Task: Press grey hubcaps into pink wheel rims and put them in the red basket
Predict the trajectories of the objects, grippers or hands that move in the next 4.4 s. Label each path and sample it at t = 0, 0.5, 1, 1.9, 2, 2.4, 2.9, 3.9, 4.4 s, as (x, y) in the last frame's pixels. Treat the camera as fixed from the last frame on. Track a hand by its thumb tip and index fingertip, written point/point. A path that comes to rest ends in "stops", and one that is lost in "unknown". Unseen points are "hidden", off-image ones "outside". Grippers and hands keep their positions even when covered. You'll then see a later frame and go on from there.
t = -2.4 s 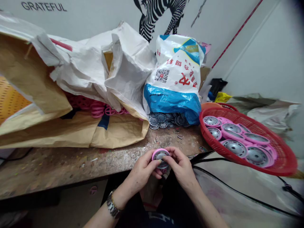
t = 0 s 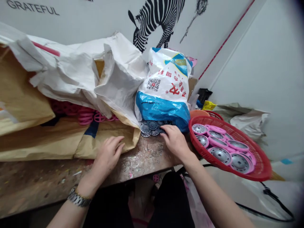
pink wheel rim: hidden hidden (127, 132) (137, 162) (138, 163) (141, 165) (146, 171) (159, 167) (212, 139)
grey hubcap: hidden hidden (160, 144) (142, 157) (140, 161) (141, 166) (146, 176) (159, 168) (212, 138)
left hand: (123, 143)/(125, 139) (130, 125)/(130, 121) (126, 134)/(129, 133) (139, 170)/(140, 156) (140, 166)/(141, 160) (141, 165)/(142, 163) (145, 169)/(148, 173) (154, 170)/(155, 153) (120, 146)/(122, 141)
right hand: (164, 132)/(159, 128) (155, 129)/(152, 127) (163, 143)/(164, 147) (146, 156)/(150, 160) (145, 159)/(150, 163) (146, 165)/(150, 165) (149, 168)/(148, 172) (162, 167)/(159, 161) unknown

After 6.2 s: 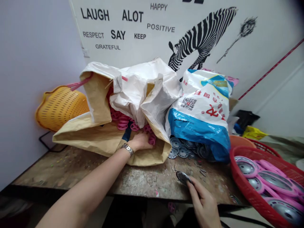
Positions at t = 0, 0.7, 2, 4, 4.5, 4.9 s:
pink wheel rim: hidden (155, 155) (174, 183) outside stops
grey hubcap: (184, 178) (184, 176) (174, 187) outside stops
pink wheel rim: hidden hidden (146, 150) (149, 150) (158, 168) (158, 171)
left hand: (155, 150)/(152, 138) (159, 163)/(159, 145) (174, 184)/(175, 183) (151, 152)/(146, 142) (160, 173)/(157, 152) (160, 176)/(158, 154)
right hand: (188, 185)/(184, 178) (187, 177)/(185, 180) (179, 185)/(175, 175) (270, 189)/(262, 180) (171, 152)/(175, 148) (172, 155)/(175, 150)

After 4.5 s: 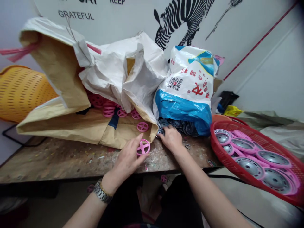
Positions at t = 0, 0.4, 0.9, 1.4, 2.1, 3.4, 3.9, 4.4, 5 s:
pink wheel rim: (143, 148) (143, 149) (144, 151) (158, 161) (162, 164) hidden (270, 160) stops
grey hubcap: hidden (161, 134) (164, 138) (159, 160) (162, 168) hidden (270, 158) stops
pink wheel rim: (143, 127) (143, 127) (143, 127) (143, 127) (143, 127) (144, 126) (144, 128) (145, 147) (149, 153)
grey hubcap: hidden hidden hidden hidden hidden hidden hidden (162, 123) (167, 126)
left hand: (147, 152)/(144, 134) (147, 155)/(144, 136) (148, 157)/(144, 135) (159, 166)/(165, 145) (162, 160)/(162, 167) (145, 132)/(142, 125) (146, 132)/(144, 126) (148, 151)/(143, 135) (154, 160)/(148, 140)
right hand: (159, 133)/(162, 129) (159, 136)/(163, 131) (163, 136)/(167, 138) (159, 157)/(160, 153) (162, 165)/(161, 166) unknown

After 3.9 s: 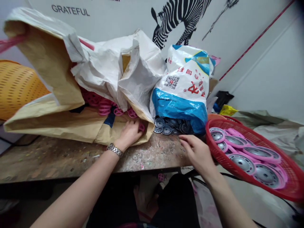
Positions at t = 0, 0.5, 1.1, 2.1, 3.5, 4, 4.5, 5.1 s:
pink wheel rim: (140, 127) (140, 145) (144, 151) (159, 163) (187, 159) (249, 157) stops
grey hubcap: hidden (158, 122) (163, 125) (159, 163) (187, 159) (249, 155) stops
left hand: (142, 131)/(140, 124) (144, 149)/(139, 134) (150, 158)/(144, 138) (158, 172)/(162, 148) (163, 166)/(165, 152) (135, 118)/(132, 113) (140, 120)/(136, 115) (139, 143)/(137, 131)
right hand: (182, 139)/(178, 137) (156, 125)/(160, 123) (167, 128)/(165, 126) (159, 161)/(157, 160) (192, 162)/(188, 152) unknown

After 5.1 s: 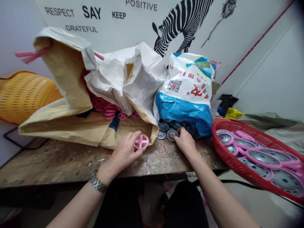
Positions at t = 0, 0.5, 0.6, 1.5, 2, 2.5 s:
pink wheel rim: (141, 142) (153, 157) (156, 161) (166, 171) (168, 175) (173, 173)
grey hubcap: (172, 134) (175, 152) (172, 156) (166, 173) (167, 179) (173, 174)
left hand: (144, 146)/(142, 133) (153, 164)/(155, 146) (157, 168)/(159, 148) (166, 171)/(169, 169) (166, 169)/(167, 177) (171, 175)/(175, 166)
right hand: (173, 135)/(176, 133) (176, 149)/(177, 153) (172, 155)/(174, 159) (167, 170)/(166, 166) (168, 174)/(166, 176) (176, 168)/(172, 171)

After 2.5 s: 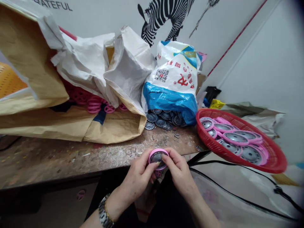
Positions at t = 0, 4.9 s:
right hand: (162, 154)/(158, 157) (161, 132)/(158, 131)

